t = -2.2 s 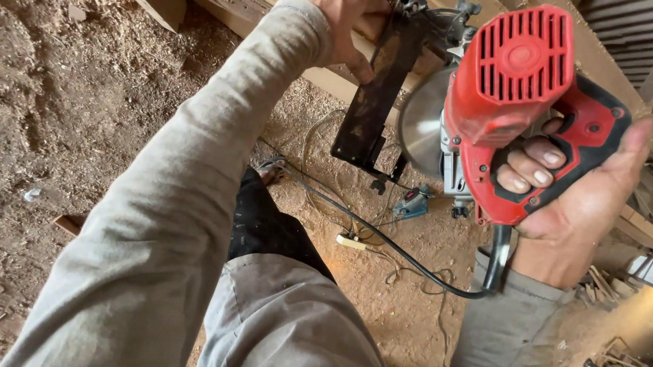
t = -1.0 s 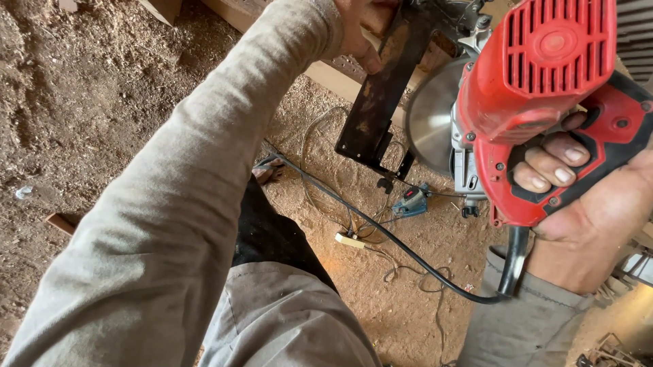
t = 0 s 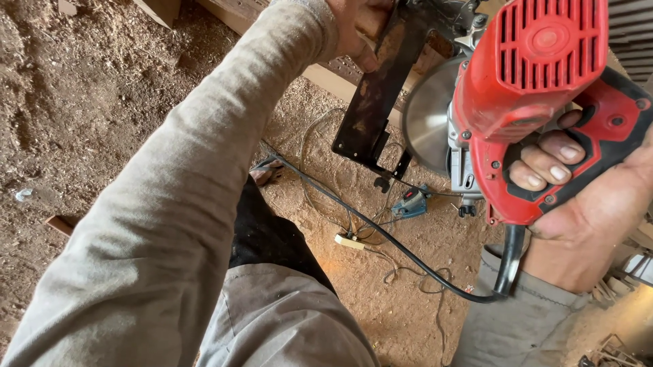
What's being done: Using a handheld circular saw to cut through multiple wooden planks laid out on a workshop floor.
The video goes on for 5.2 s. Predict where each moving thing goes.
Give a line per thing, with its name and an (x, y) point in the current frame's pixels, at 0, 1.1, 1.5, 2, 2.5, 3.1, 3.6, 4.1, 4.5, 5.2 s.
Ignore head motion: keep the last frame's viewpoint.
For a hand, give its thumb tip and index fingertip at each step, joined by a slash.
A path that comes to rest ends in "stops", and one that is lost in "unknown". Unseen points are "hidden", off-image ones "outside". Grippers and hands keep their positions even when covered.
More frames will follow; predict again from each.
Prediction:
red corded circular saw: (506, 110) (506, 100) (507, 96) (509, 93) (508, 92) (505, 88) (506, 81) (500, 84) (497, 79) (493, 80)
left hand: (376, 67)/(378, 1) (373, 64)/(383, 17) (376, 60)/(380, 10) (376, 59)/(375, 14) (380, 56)/(375, 14) (377, 53)/(371, 22) (374, 34)/(364, 41) (379, 43)/(360, 38) (375, 42)/(363, 31) (370, 35)/(358, 36)
right hand: (641, 117)/(575, 122) (638, 106)/(575, 111) (641, 102)/(576, 107) (643, 99)/(577, 105) (643, 91)/(577, 101) (643, 83)/(573, 96) outside/(581, 77) outside/(572, 91) outside/(574, 81) outside/(567, 66)

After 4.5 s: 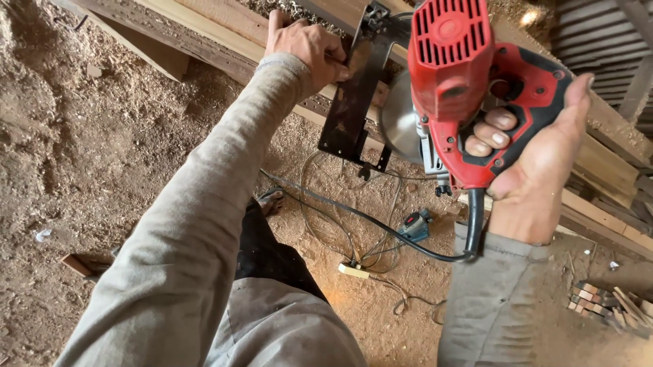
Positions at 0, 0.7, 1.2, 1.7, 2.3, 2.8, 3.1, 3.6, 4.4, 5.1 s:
red corded circular saw: (445, 96) (443, 97) (446, 95) (451, 98) (430, 136) (457, 287) (548, 303) (619, 253) (619, 244) (621, 242)
left hand: (351, 74)/(340, 65) (346, 69)/(336, 70) (348, 71)/(339, 72) (322, 84)/(338, 70) (317, 82)/(340, 65) (341, 105)/(355, 77) (455, 167)/(465, 135) (524, 212)/(527, 164) (510, 202)/(515, 155) (503, 195)/(517, 150)
right hand: (592, 78)/(508, 93) (589, 79)/(503, 81) (593, 73)/(509, 96) (593, 74)/(517, 103) (559, 133)/(485, 149) (539, 309)/(489, 330) (640, 346)/(583, 344) outside outside outside

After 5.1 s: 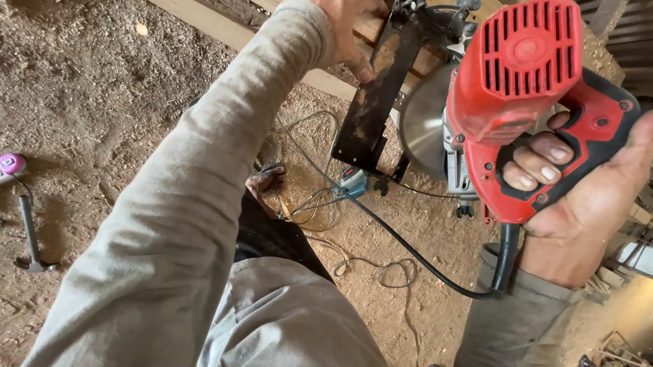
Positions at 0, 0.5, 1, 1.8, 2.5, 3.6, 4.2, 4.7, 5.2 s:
red corded circular saw: (494, 116) (497, 114) (497, 111) (502, 100) (506, 92) hidden hidden (511, 65) (510, 61)
left hand: (366, 79)/(386, 3) (368, 79)/(383, 6) (368, 77)/(380, 8) (372, 68)/(382, 9) (378, 60)/(378, 9) (382, 54)/(379, 10) (373, 30)/(372, 29) (383, 34)/(368, 41) (380, 34)/(368, 29)
right hand: (651, 118)/(564, 125) outside/(566, 123) outside/(568, 117) (644, 101)/(572, 110) (639, 89)/(577, 98) unknown

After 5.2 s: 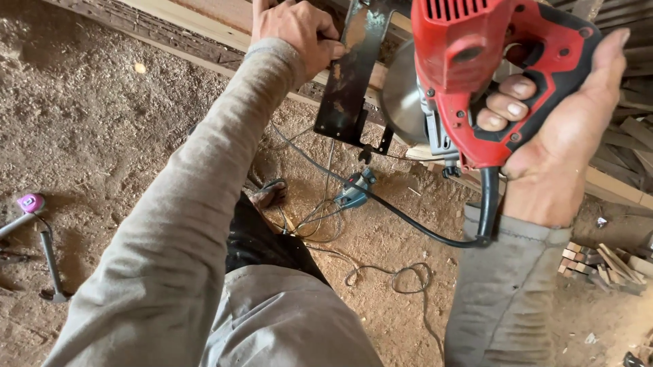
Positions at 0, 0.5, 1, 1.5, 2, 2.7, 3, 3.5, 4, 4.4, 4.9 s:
red corded circular saw: (457, 63) (459, 63) (456, 65) (462, 60) (461, 61) (431, 139) (448, 240) (606, 275) (639, 217) stops
left hand: (348, 48)/(337, 44) (345, 46)/(335, 43) (343, 50)/(333, 46) (335, 55)/(327, 47) (329, 57)/(323, 53) (306, 66)/(324, 45) (306, 76)/(322, 50) (502, 163)/(506, 135) (536, 181)/(532, 138) (527, 184)/(529, 130) (523, 178)/(530, 128)
right hand: (628, 37)/(528, 64) (638, 31)/(520, 36) (630, 32)/(522, 49) (630, 29)/(525, 59) (629, 28)/(535, 73) (558, 142)/(481, 145) (548, 262)/(482, 246) outside/(637, 317) outside outside outside

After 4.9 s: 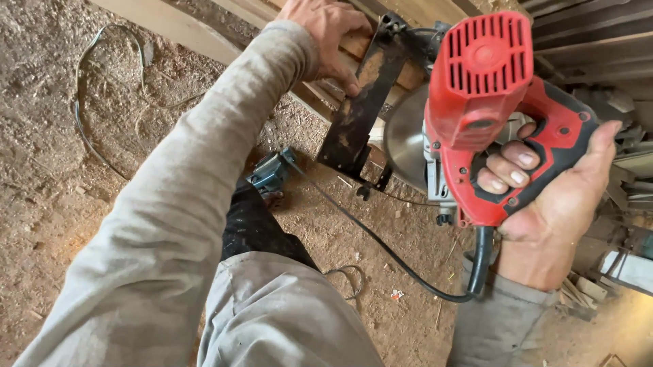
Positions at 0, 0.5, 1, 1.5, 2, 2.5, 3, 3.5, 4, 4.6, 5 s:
red corded circular saw: (465, 122) (471, 120) (474, 117) (474, 117) (474, 120) (474, 118) (474, 115) (476, 111) (478, 106) (480, 100) (481, 95)
left hand: (357, 97)/(366, 23) (360, 90)/(371, 25) (365, 84)/(374, 17) (362, 82)/(372, 22) (360, 88)/(365, 30) (359, 85)/(365, 29) (359, 87)/(363, 33) (361, 84)/(361, 32) (365, 80)/(363, 30) (366, 76)/(363, 32) (368, 73)/(363, 40)
right hand: (616, 128)/(528, 135) (619, 129)/(534, 136) (620, 123)/(539, 130) (613, 118)/(538, 127) (614, 117)/(540, 128) (598, 112)/(539, 126) (605, 111)/(538, 124) (609, 106)/(540, 120) (624, 102)/(541, 115) (627, 97)/(544, 111) (628, 91)/(545, 105)

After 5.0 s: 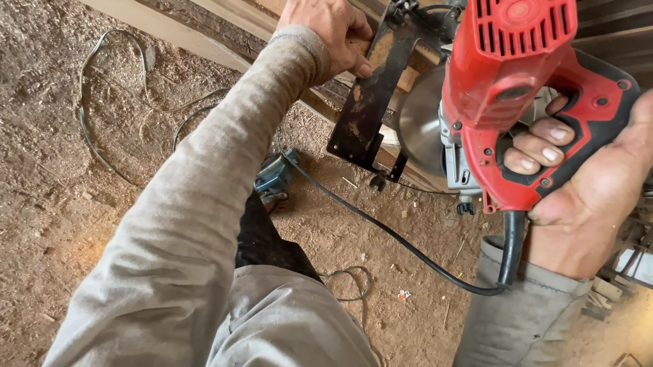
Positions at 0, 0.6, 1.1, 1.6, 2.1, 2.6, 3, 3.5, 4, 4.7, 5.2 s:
red corded circular saw: (492, 99) (492, 95) (495, 89) (492, 85) (493, 81) (491, 81) (490, 78) (491, 79) (481, 79) (481, 86) (443, 163)
left hand: (371, 74)/(365, 40) (374, 69)/(368, 42) (378, 70)/(369, 39) (374, 65)/(361, 49) (374, 55)/(357, 57) (372, 52)/(357, 55) (376, 49)/(358, 55) (377, 47)/(360, 54) (369, 58)/(356, 55) (359, 62)/(349, 55) (350, 48)/(342, 58)
right hand: outside/(562, 110) outside/(565, 106) (652, 83)/(566, 100) outside/(553, 88) outside/(559, 74) outside/(554, 79) outside/(560, 47) outside/(561, 37) outside/(555, 55) outside/(561, 93) (587, 172)/(508, 155)

